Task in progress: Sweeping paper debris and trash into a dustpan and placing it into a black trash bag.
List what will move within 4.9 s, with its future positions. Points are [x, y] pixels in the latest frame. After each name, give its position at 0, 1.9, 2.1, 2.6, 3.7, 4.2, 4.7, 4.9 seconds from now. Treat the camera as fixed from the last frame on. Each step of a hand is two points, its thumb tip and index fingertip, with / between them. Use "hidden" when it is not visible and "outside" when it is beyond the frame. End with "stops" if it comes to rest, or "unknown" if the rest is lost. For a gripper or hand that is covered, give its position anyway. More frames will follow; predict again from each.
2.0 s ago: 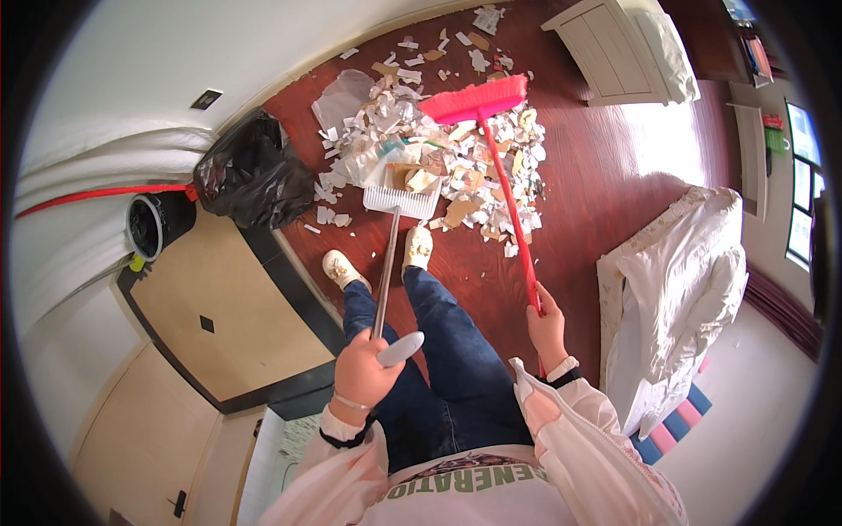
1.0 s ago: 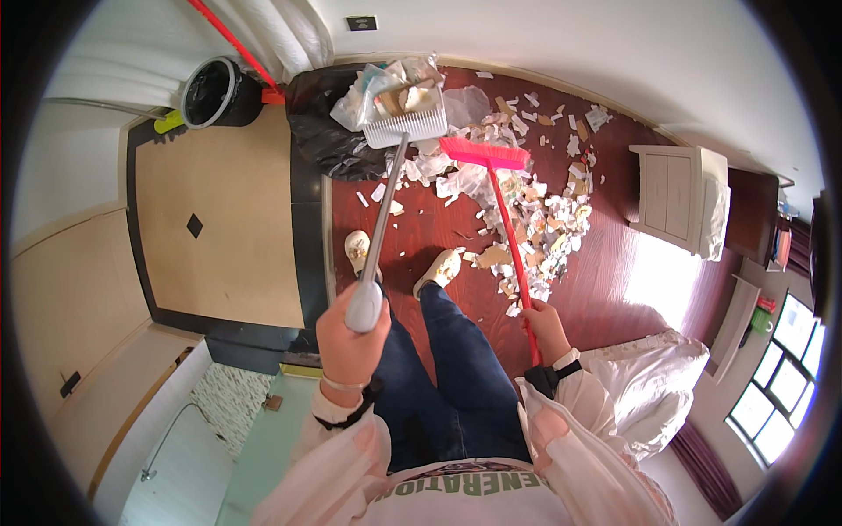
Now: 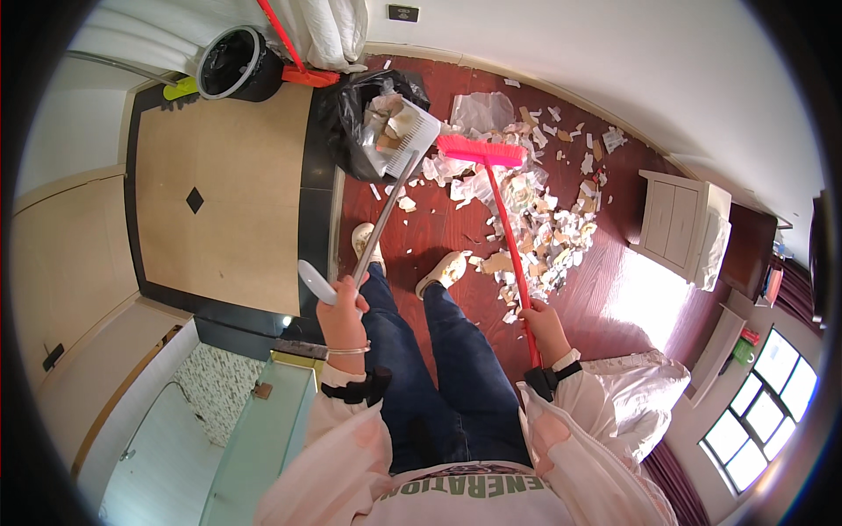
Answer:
red broom: [503, 210] [509, 208] [521, 195] [513, 195] [560, 230] [570, 257] [612, 317] [589, 308]
white long-handled dustpan: [405, 138] [423, 132] [449, 123] [492, 125] [492, 231] [530, 229] [550, 244] [554, 248]
pile of paper and cardboard scraps: [535, 221] [535, 221] [535, 221] [535, 221] [535, 221] [563, 240] [591, 263] [591, 267]
left hand: [350, 278]/[358, 288] [333, 327]/[338, 349] [339, 337]/[343, 357] [394, 366]/[384, 376] [423, 344]/[418, 337] [459, 327]/[459, 320] [489, 319]/[489, 311] [502, 313]/[497, 304]
right hand: [522, 312]/[518, 308] [518, 312]/[516, 303] [529, 305]/[528, 292] [530, 273]/[532, 256] [535, 309]/[544, 294] [538, 379]/[546, 363] [569, 363]/[580, 356] [550, 371]/[559, 360]

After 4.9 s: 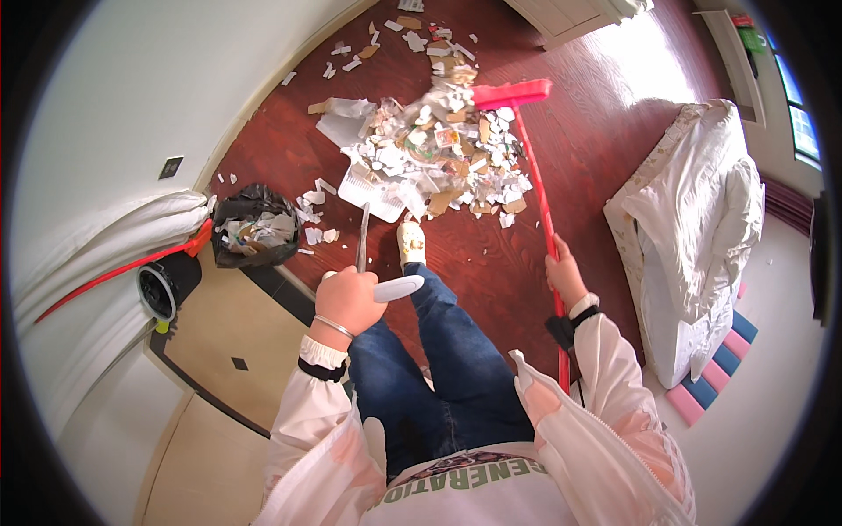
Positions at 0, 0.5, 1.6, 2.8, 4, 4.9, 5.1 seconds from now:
red broom: [531, 160] [458, 209] [392, 184] [296, 247] [388, 143] [306, 201] [271, 213]
white long-handled dustpan: [375, 189] [377, 201] [325, 230] [325, 261] [277, 244] [234, 286] [215, 285]
pile of paper and cardboard scraps: [442, 150] [435, 159] [407, 159] [410, 142] stops
left hand: [382, 295]/[372, 291] [379, 288]/[369, 284] [366, 356]/[359, 350] [375, 379]/[370, 378] [338, 368]/[329, 360] [276, 388]/[290, 386] [262, 382]/[273, 383]
right hand: [549, 259]/[554, 236] [517, 322]/[517, 294] [521, 309]/[512, 275] [450, 292]/[414, 268] [521, 283]/[511, 248] [470, 290]/[450, 259] [450, 298]/[427, 266]

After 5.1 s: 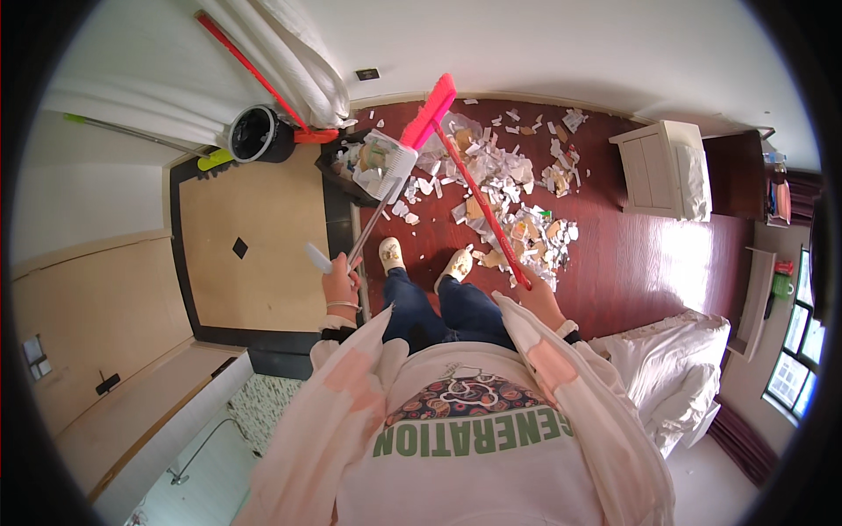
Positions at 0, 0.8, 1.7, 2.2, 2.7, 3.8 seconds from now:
red broom: [462, 168] [434, 151] [434, 156] [444, 156] [452, 161] [529, 200]
white long-handled dustpan: [385, 167] [364, 152] [363, 142] [363, 136] [367, 158] [453, 213]
left hand: [342, 253]/[347, 261] [308, 244]/[310, 255] [293, 262]/[294, 274] [287, 261]/[289, 275] [305, 262]/[309, 271] [413, 271]/[406, 265]
right hand: [519, 288]/[517, 264] [489, 278]/[489, 253] [483, 281]/[485, 255] [490, 282]/[492, 256] [491, 284]/[495, 260] [523, 248]/[526, 235]

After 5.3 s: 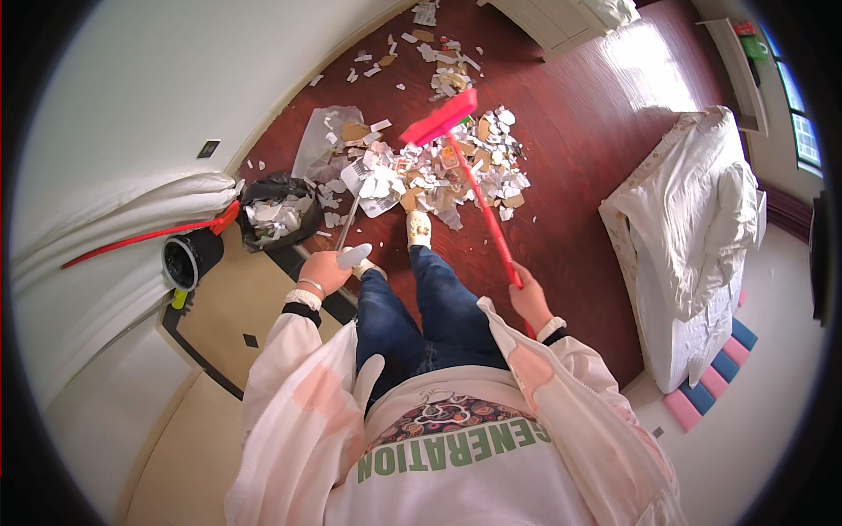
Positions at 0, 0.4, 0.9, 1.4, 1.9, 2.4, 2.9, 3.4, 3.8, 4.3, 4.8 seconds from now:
red broom: [471, 179] [559, 199] [478, 216] [490, 179] [458, 167] [430, 129] [354, 128] [312, 161] [307, 176] [316, 173] [319, 181]
white long-handled dustpan: [372, 188] [402, 191] [410, 195] [406, 191] [396, 182] [358, 183] [294, 211] [219, 275] [199, 313] [222, 292] [250, 276]
pile of paper and cardboard scraps: [447, 166] [462, 169] [448, 178] [433, 155] stops
left hand: [350, 265]/[344, 263] [371, 255]/[366, 250] [385, 247]/[374, 246] [372, 253]/[364, 255] [364, 268]/[358, 272] [334, 311]/[335, 318] [303, 345]/[308, 348] [257, 391]/[271, 398] [250, 412]/[262, 418] [258, 380]/[269, 378] [266, 352]/[277, 355]
right hand: [514, 285]/[514, 262] [555, 269]/[560, 250] [504, 304]/[504, 283] [522, 293]/[523, 269] [508, 287]/[508, 263] [496, 250]/[493, 223] [452, 237]/[444, 208] [419, 250]/[410, 221] [413, 255]/[403, 229] [419, 259]/[411, 233] [418, 264]/[411, 237]

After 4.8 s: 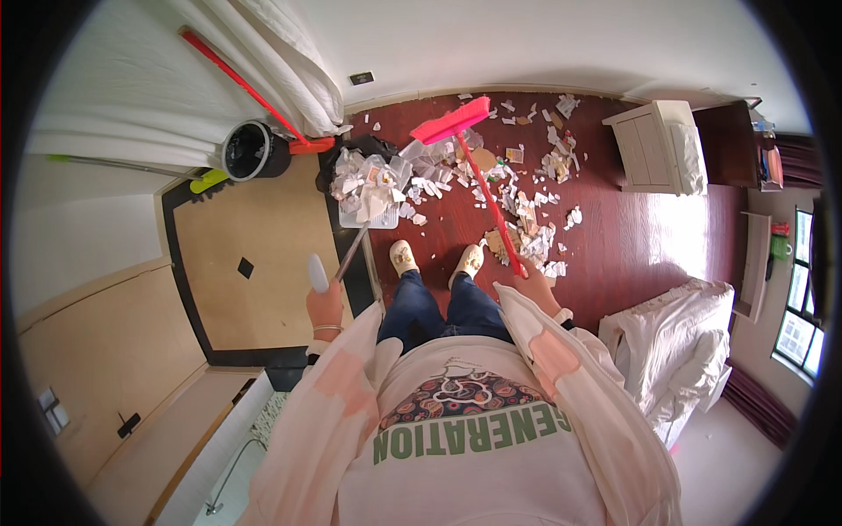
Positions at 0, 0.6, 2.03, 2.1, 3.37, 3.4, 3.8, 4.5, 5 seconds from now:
red broom: [478, 175] [450, 194] [405, 186] [400, 187] [407, 185] [411, 184] [398, 182] [396, 183] [383, 187]
white long-handled dustpan: [368, 204] [351, 200] [350, 205] [349, 205] [338, 193] [337, 193] [339, 196] stops
left hand: [333, 280]/[337, 289] [326, 257]/[324, 269] [313, 231]/[311, 240] [312, 225]/[310, 234] [308, 193]/[305, 204] [307, 194]/[304, 205] [307, 199]/[302, 211] [306, 209]/[300, 216] [298, 215]/[295, 225]
right hand: [517, 279]/[517, 258] [495, 298]/[501, 278] [473, 283]/[470, 261] [476, 291]/[473, 268] [466, 272]/[462, 256] [467, 270]/[463, 254] [463, 285]/[468, 268] [464, 270]/[454, 254] [461, 292]/[461, 280]

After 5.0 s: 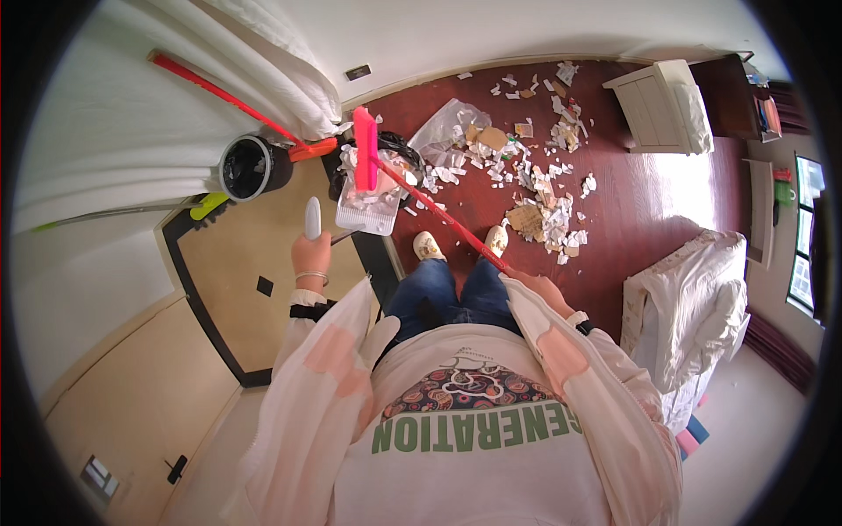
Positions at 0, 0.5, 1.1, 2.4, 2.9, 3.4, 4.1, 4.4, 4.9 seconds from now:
red broom: [410, 189] [420, 193] [413, 211] [427, 193] [422, 199] [414, 206] [417, 186] [420, 171] [441, 163]
white long-handled dustpan: [368, 208] [363, 219] [373, 221] [373, 226] [374, 230] [379, 241] [375, 244] [369, 260] [372, 224]
left hand: [324, 234]/[322, 244] [325, 223]/[319, 238] [331, 229]/[324, 240] [321, 240]/[318, 250] [326, 249]/[319, 257] [325, 286]/[323, 298] [329, 296]/[329, 308] [319, 307]/[320, 318] [320, 292]/[323, 301]
right hand: [509, 287]/[505, 274] [505, 288]/[501, 270] [501, 294]/[495, 273] [507, 286]/[498, 266] [501, 286]/[492, 267] [506, 299]/[501, 282] [509, 284]/[507, 264] [521, 283]/[511, 262] [513, 259]/[506, 240]

